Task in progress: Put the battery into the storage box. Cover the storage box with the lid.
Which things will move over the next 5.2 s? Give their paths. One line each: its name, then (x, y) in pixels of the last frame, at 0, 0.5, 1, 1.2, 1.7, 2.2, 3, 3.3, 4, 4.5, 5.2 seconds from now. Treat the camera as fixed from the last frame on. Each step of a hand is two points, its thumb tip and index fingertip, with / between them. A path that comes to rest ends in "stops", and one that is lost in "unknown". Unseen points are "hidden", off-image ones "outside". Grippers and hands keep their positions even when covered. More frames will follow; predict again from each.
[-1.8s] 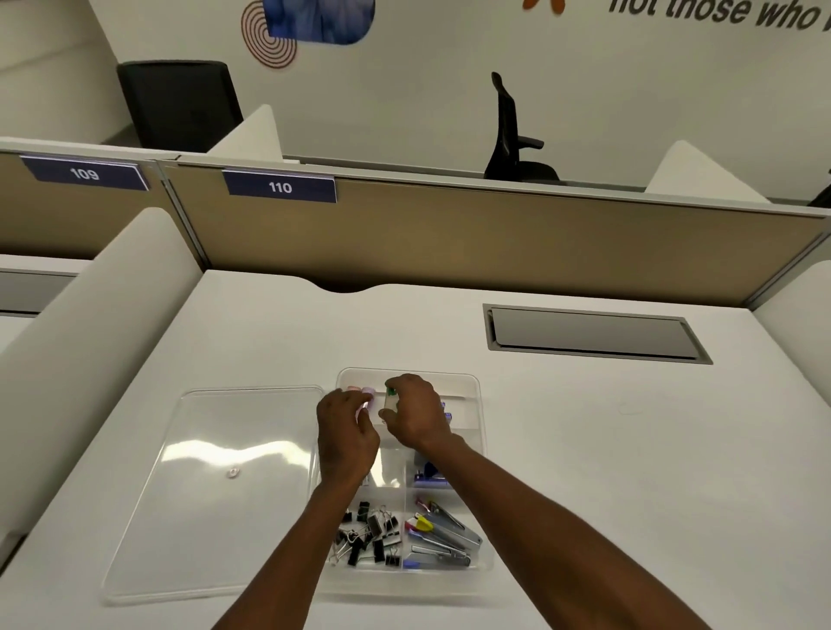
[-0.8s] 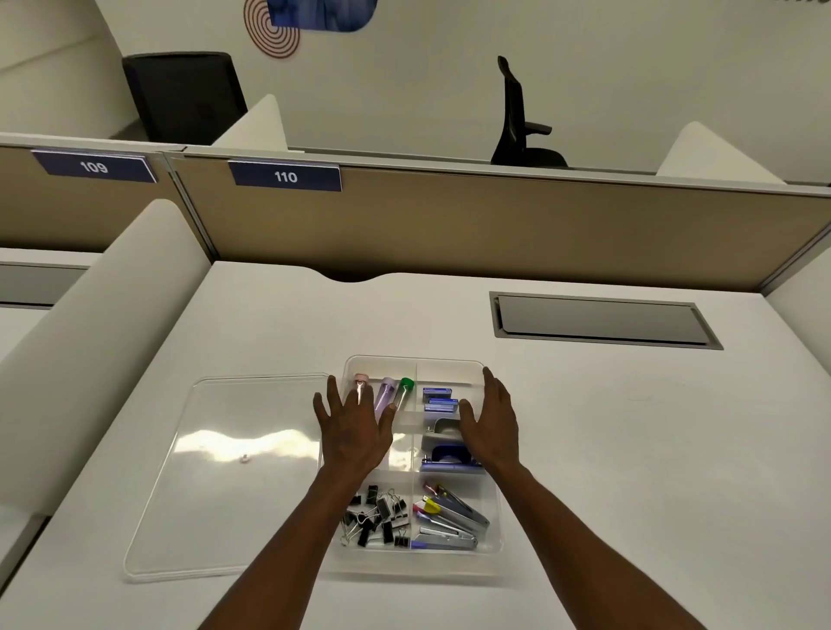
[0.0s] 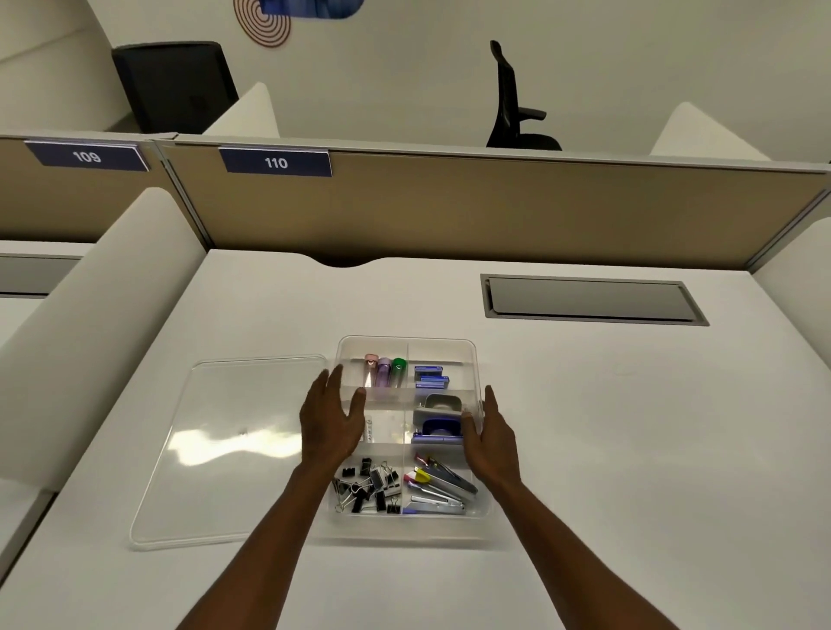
clear plastic lid: (239, 440) (239, 440) (239, 440) (240, 440) (226, 430) (274, 350) (377, 396) (390, 414) (406, 414) stops
left hand: (360, 391)/(338, 370) (307, 416)/(289, 397) (201, 485)/(154, 470) (201, 479)/(152, 468) (146, 447)/(153, 443) (291, 416)/(286, 385) (311, 441)/(280, 396) (327, 473)/(285, 424) (347, 459)/(309, 417) (346, 460)/(313, 419) (349, 456)/(318, 419)
right hand: (464, 414)/(487, 389) (430, 419)/(451, 377) (264, 525)/(281, 465) (265, 520)/(290, 465) (257, 494)/(282, 457) (265, 358)/(286, 341) (463, 408)/(471, 390) (452, 460)/(481, 411) (464, 457)/(491, 418) (458, 455)/(482, 418) (463, 453)/(484, 420)

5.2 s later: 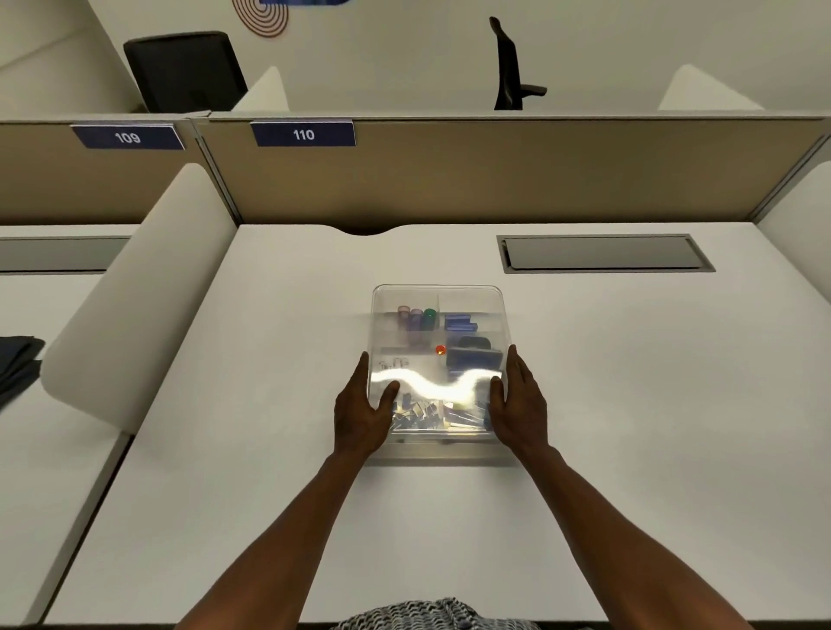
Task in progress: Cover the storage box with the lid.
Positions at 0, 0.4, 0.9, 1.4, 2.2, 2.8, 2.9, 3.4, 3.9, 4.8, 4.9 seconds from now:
left hand: (395, 385)/(364, 356) (394, 380)/(365, 355) (417, 356)/(391, 324) (417, 354)/(389, 323) (407, 362)/(378, 327) (417, 386)/(385, 346) (418, 388)/(385, 346) (417, 342)/(391, 308) (418, 307)/(401, 281) (393, 296)/(374, 281) (389, 302)/(373, 289)
right hand: (497, 380)/(513, 352) (490, 375)/(507, 353) (464, 354)/(494, 322) (465, 351)/(495, 318) (476, 355)/(510, 322) (461, 384)/(497, 345) (458, 386)/(498, 343) (461, 338)/(493, 300) (454, 306)/(477, 277) (480, 303)/(502, 285) (480, 309)/(501, 286)

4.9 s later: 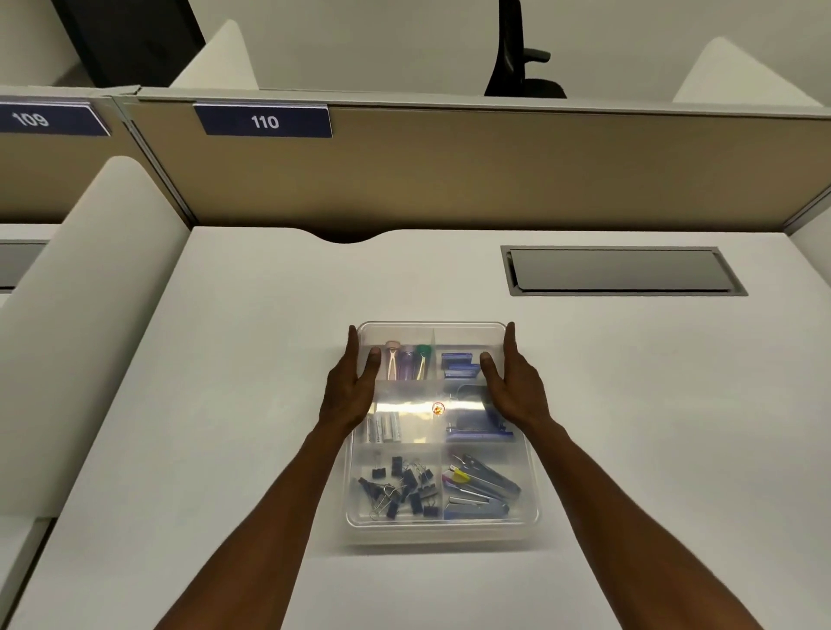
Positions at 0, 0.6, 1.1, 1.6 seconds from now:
left hand: (374, 350)/(354, 328) (415, 416)/(386, 357) (414, 462)/(384, 400) (413, 466)/(384, 401)
right hand: (485, 356)/(510, 325) (458, 416)/(485, 363) (458, 447)/(485, 394) (459, 450)/(487, 396)

